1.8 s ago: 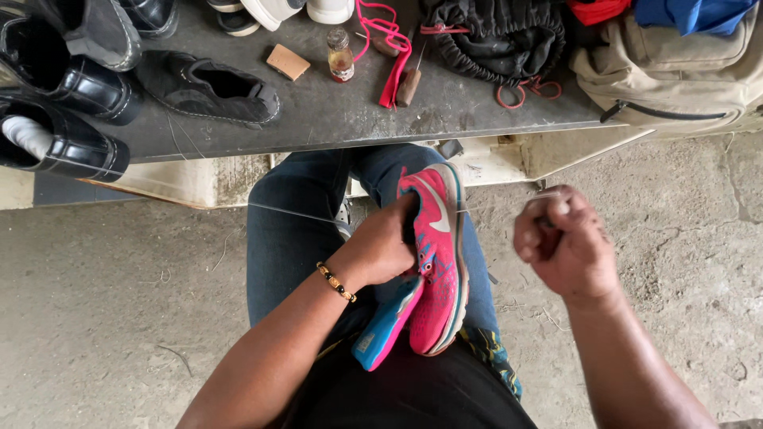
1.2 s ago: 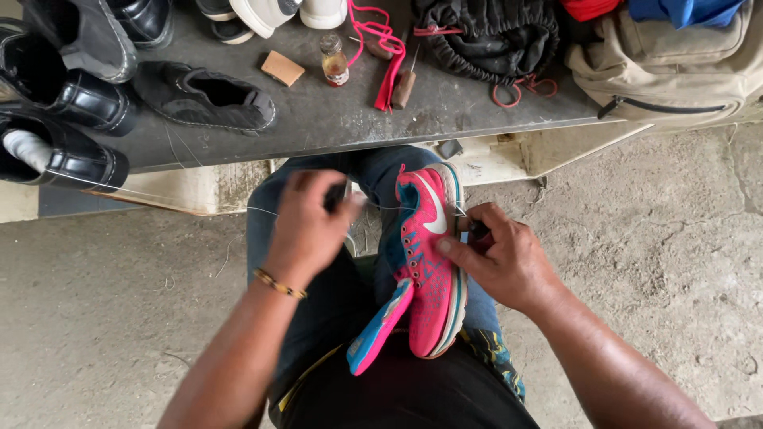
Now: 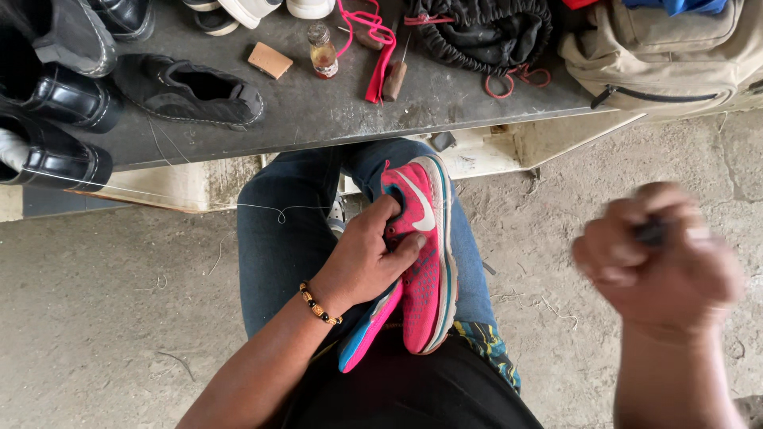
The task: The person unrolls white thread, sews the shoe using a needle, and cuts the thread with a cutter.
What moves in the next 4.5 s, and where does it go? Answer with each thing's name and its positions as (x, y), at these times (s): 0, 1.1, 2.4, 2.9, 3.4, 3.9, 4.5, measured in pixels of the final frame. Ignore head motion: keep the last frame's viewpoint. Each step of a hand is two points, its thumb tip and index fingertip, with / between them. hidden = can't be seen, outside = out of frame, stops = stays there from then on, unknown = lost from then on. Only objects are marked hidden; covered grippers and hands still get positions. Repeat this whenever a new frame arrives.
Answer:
dark-handled stitching awl: (650, 232) (476, 219) (489, 247) (482, 237) (479, 234) (460, 227) (473, 221)
left hand: (418, 237)/(392, 232) (418, 230)/(392, 226) (431, 240)/(423, 223) (435, 234)/(430, 220) (435, 236)/(432, 219) (431, 242)/(425, 225) (424, 235)/(420, 225)
right hand: (682, 228)/(638, 217) (433, 224)/(461, 221) (477, 257)/(468, 231) (469, 233)/(459, 216) (469, 233)/(458, 218) (456, 225)/(473, 235) (464, 230)/(452, 219)

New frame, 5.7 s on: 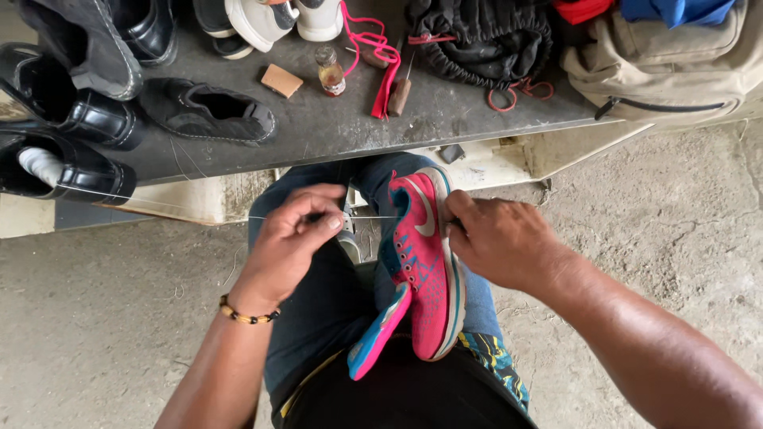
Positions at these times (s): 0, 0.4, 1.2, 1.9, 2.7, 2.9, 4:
dark-handled stitching awl: (457, 223) (464, 221) (542, 233) (478, 238) (491, 233) (490, 235) (518, 244)
white thread: (312, 218) (293, 214) (305, 225) (303, 208) (309, 204) stops
left hand: (338, 217)/(342, 216) (411, 230)/(429, 222) (425, 253)/(432, 220) (410, 229)/(391, 212) (433, 233)/(407, 227) (432, 233)/(406, 228) (424, 235)/(425, 224)
right hand: (451, 221)/(457, 220) (458, 230)/(466, 215) (549, 219)/(530, 222) (450, 256)/(466, 238) (480, 231)/(478, 216) (478, 234)/(477, 222) (516, 229)/(504, 240)

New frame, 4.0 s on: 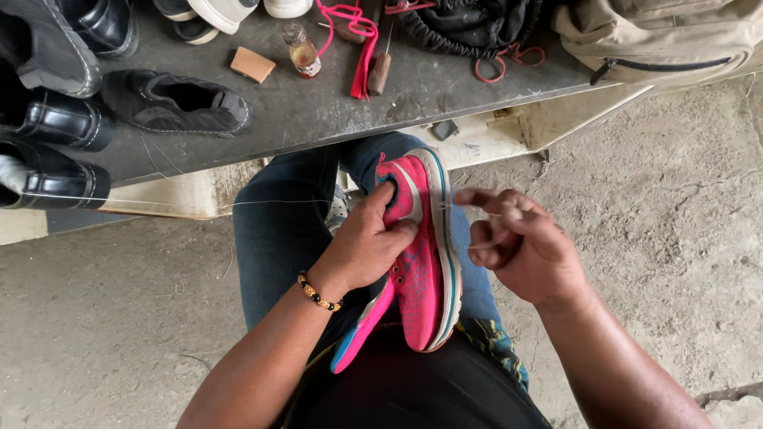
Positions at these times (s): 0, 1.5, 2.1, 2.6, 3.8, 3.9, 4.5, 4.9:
dark-handled stitching awl: (507, 229) (514, 218) (476, 235) (468, 230) (471, 206) (466, 207) (448, 223) (435, 226)
left hand: (411, 224)/(411, 212) (427, 248)/(421, 229) (426, 236)/(416, 223) (421, 237)/(415, 222) (409, 232)/(404, 214) (411, 236)/(404, 216) (411, 246)/(409, 237) (410, 249)/(407, 238)
right hand: (504, 213)/(492, 225) (479, 210)/(477, 187) (469, 246)/(454, 224) (459, 232)/(448, 214) (468, 218)/(451, 214) (458, 220)/(443, 213) (442, 229)/(441, 227) (433, 233)/(436, 227)

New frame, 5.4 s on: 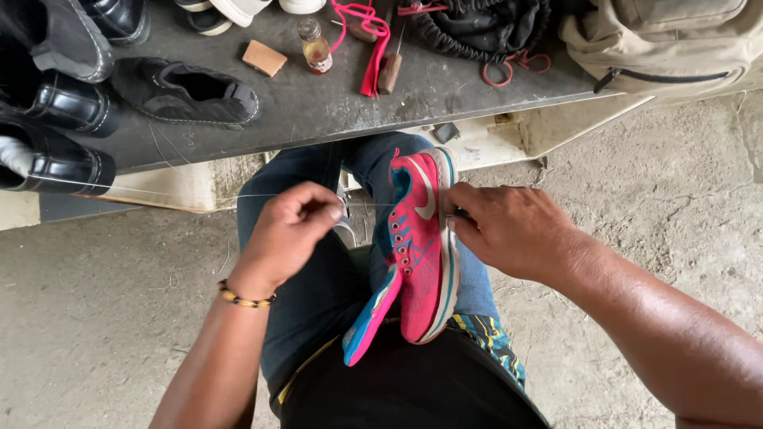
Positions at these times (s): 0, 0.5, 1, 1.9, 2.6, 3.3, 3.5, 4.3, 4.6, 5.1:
dark-handled stitching awl: (459, 213) (459, 214) (494, 236) (487, 220) (489, 230) (483, 236) (600, 225) (510, 238) (471, 225) (481, 227)
white thread: (310, 199) (292, 200) (293, 211) (297, 190) (302, 189) (303, 189) (306, 188) (301, 191) (293, 190) (293, 189)
left hand: (339, 211)/(341, 203) (404, 229)/(418, 218) (427, 246)/(425, 197) (396, 228)/(404, 203) (411, 226)/(421, 198) (408, 232)/(417, 213) (398, 238)/(409, 226) (428, 251)/(419, 220) (392, 236)/(387, 221) (382, 206)/(369, 196)
right hand: (455, 221)/(458, 209) (454, 221)/(459, 205) (488, 227)/(477, 229) (471, 226)/(470, 210) (476, 238)/(470, 224) (475, 245)/(465, 234) (618, 215)/(594, 208) (518, 218)/(503, 218) (429, 233)/(459, 227) (438, 231)/(455, 202)

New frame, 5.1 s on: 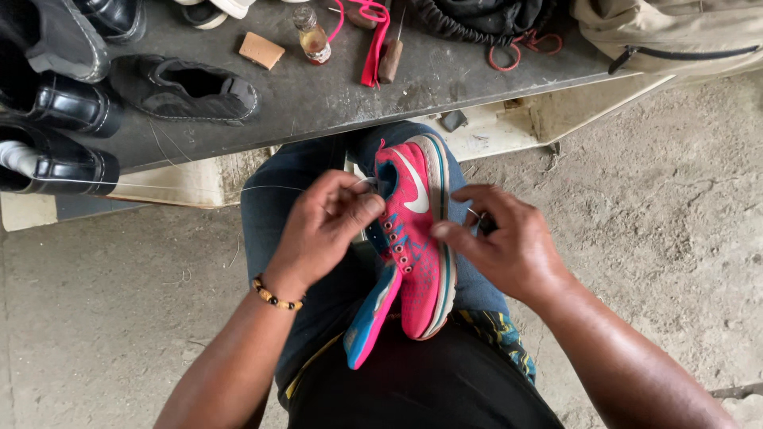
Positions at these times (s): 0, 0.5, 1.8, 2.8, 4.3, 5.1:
dark-handled stitching awl: (484, 222) (480, 239) (465, 230) (445, 218) (460, 218) (473, 223)
white thread: (290, 187) (286, 200) (286, 200) (286, 200) (288, 201) (291, 235)
left hand: (381, 202)/(368, 192) (453, 255)/(433, 222) (420, 241)/(415, 231) (423, 244)/(412, 242) (402, 241)/(406, 235) (409, 243)/(415, 208)
right hand: (439, 226)/(457, 196) (464, 249)/(456, 222) (449, 227)/(444, 227) (440, 222)/(437, 221) (443, 226)/(458, 209) (435, 251)/(461, 227)

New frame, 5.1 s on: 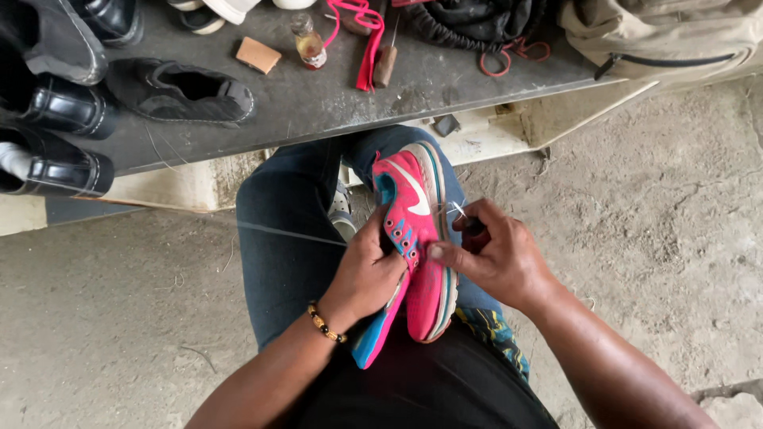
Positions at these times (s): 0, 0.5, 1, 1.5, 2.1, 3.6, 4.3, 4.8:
dark-handled stitching awl: (471, 224) (473, 225) (481, 214) (517, 231) (488, 215) (492, 236) (482, 236) (472, 232)
white thread: (292, 234) (284, 211) stops
left hand: (408, 242)/(414, 208) (369, 221)/(371, 194) (410, 226)/(418, 203) (411, 232)/(412, 215) (418, 243)/(414, 231) (431, 243)/(419, 228) (430, 245)/(423, 231) (433, 248)/(428, 236)
right hand: (434, 251)/(459, 229) (454, 236)/(458, 211) (468, 217)/(463, 200) (526, 229)/(508, 227) (470, 211)/(461, 213) (483, 249)/(474, 219) (469, 236)/(454, 220) (463, 228)/(455, 229)

